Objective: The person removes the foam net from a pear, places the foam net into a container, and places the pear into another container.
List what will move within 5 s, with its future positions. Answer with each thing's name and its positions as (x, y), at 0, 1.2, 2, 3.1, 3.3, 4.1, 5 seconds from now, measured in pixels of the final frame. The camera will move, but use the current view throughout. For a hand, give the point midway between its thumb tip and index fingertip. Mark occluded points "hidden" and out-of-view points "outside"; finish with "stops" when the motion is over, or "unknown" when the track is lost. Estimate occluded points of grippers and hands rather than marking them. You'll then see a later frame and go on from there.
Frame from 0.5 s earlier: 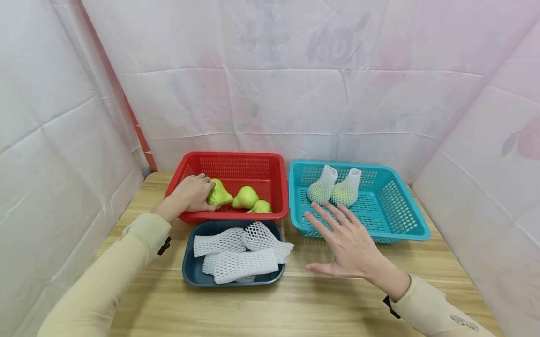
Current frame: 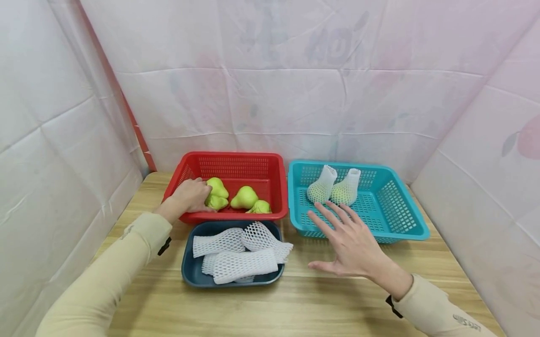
left hand: (216, 205) (224, 201) (236, 227) (238, 240) (239, 240) unknown
right hand: (317, 240) (340, 220) (357, 206) (370, 183) (368, 183) (366, 184) (356, 186)

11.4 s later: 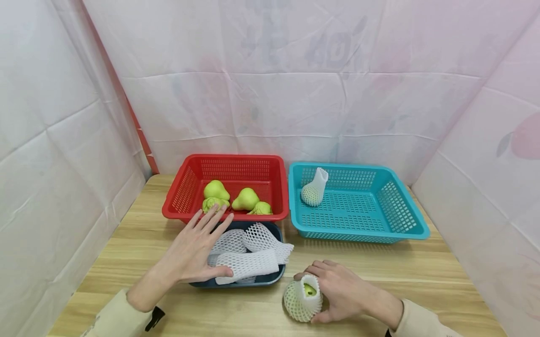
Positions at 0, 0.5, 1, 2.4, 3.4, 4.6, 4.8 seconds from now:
green pear: (302, 301) (301, 302) (299, 297) (278, 267) (272, 261) (267, 251) (269, 251)
white foam net: (303, 299) (303, 301) (308, 298) (293, 274) (288, 267) (279, 254) (278, 253)
left hand: (240, 246) (241, 248) (252, 254) (283, 273) (279, 267) (274, 257) (274, 256)
right hand: (312, 304) (311, 305) (310, 302) (292, 266) (297, 264) (286, 255) (284, 251)

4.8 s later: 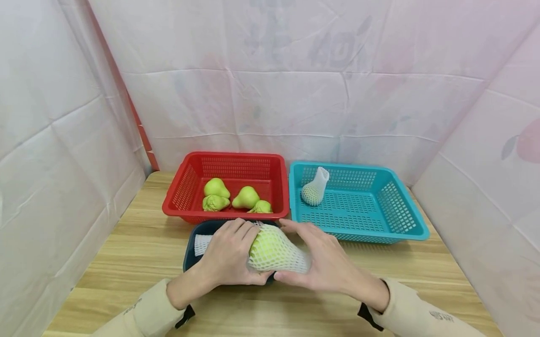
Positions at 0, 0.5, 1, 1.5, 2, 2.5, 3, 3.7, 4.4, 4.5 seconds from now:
green pear: (269, 249) (273, 249) (278, 248) (281, 252) (281, 253) (277, 253) (275, 250) (267, 245) (252, 237) (248, 235)
white foam net: (278, 252) (278, 250) (283, 249) (286, 253) (286, 253) (282, 253) (283, 252) (282, 246) (289, 244) (289, 243)
left hand: (274, 254) (277, 253) (278, 258) (272, 253) (275, 254) (278, 255) (277, 254) (269, 249) (255, 240) (251, 238)
right hand: (284, 249) (278, 248) (283, 249) (287, 253) (286, 254) (283, 254) (286, 251) (303, 253) (310, 248) (311, 247)

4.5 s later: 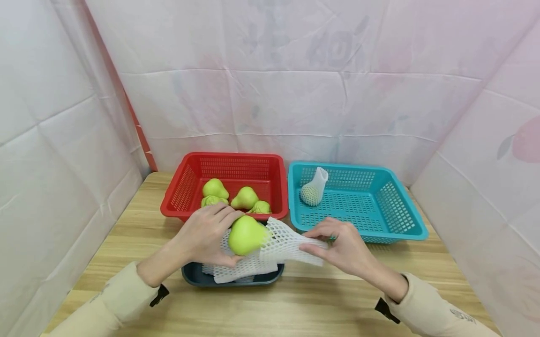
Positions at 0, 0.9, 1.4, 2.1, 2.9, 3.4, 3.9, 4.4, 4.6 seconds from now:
green pear: (247, 236) (214, 212) (206, 204) (199, 200) (193, 192) (190, 192) (194, 194) (197, 196) (198, 198)
white foam net: (289, 243) (269, 239) (243, 240) (231, 235) (239, 236) stops
left hand: (250, 239) (213, 216) (204, 208) (197, 204) (192, 195) (189, 195) (192, 195) (196, 198) (196, 200)
right hand: (310, 248) (290, 242) (262, 241) (245, 235) (270, 233) (295, 239) (318, 240) (324, 240) (325, 241)

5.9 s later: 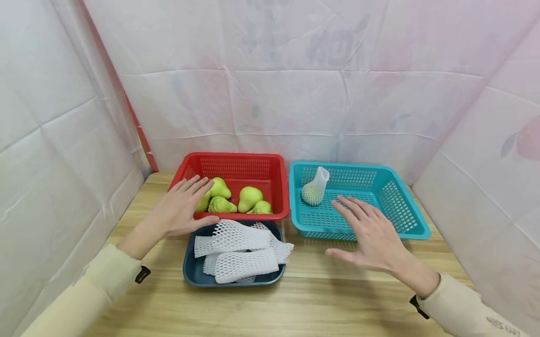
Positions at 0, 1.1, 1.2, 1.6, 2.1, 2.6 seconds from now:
left hand: (221, 202) (241, 238) (241, 239) (240, 242) stops
right hand: (338, 229) (344, 195) (344, 194) (344, 186) (335, 184) (330, 186)

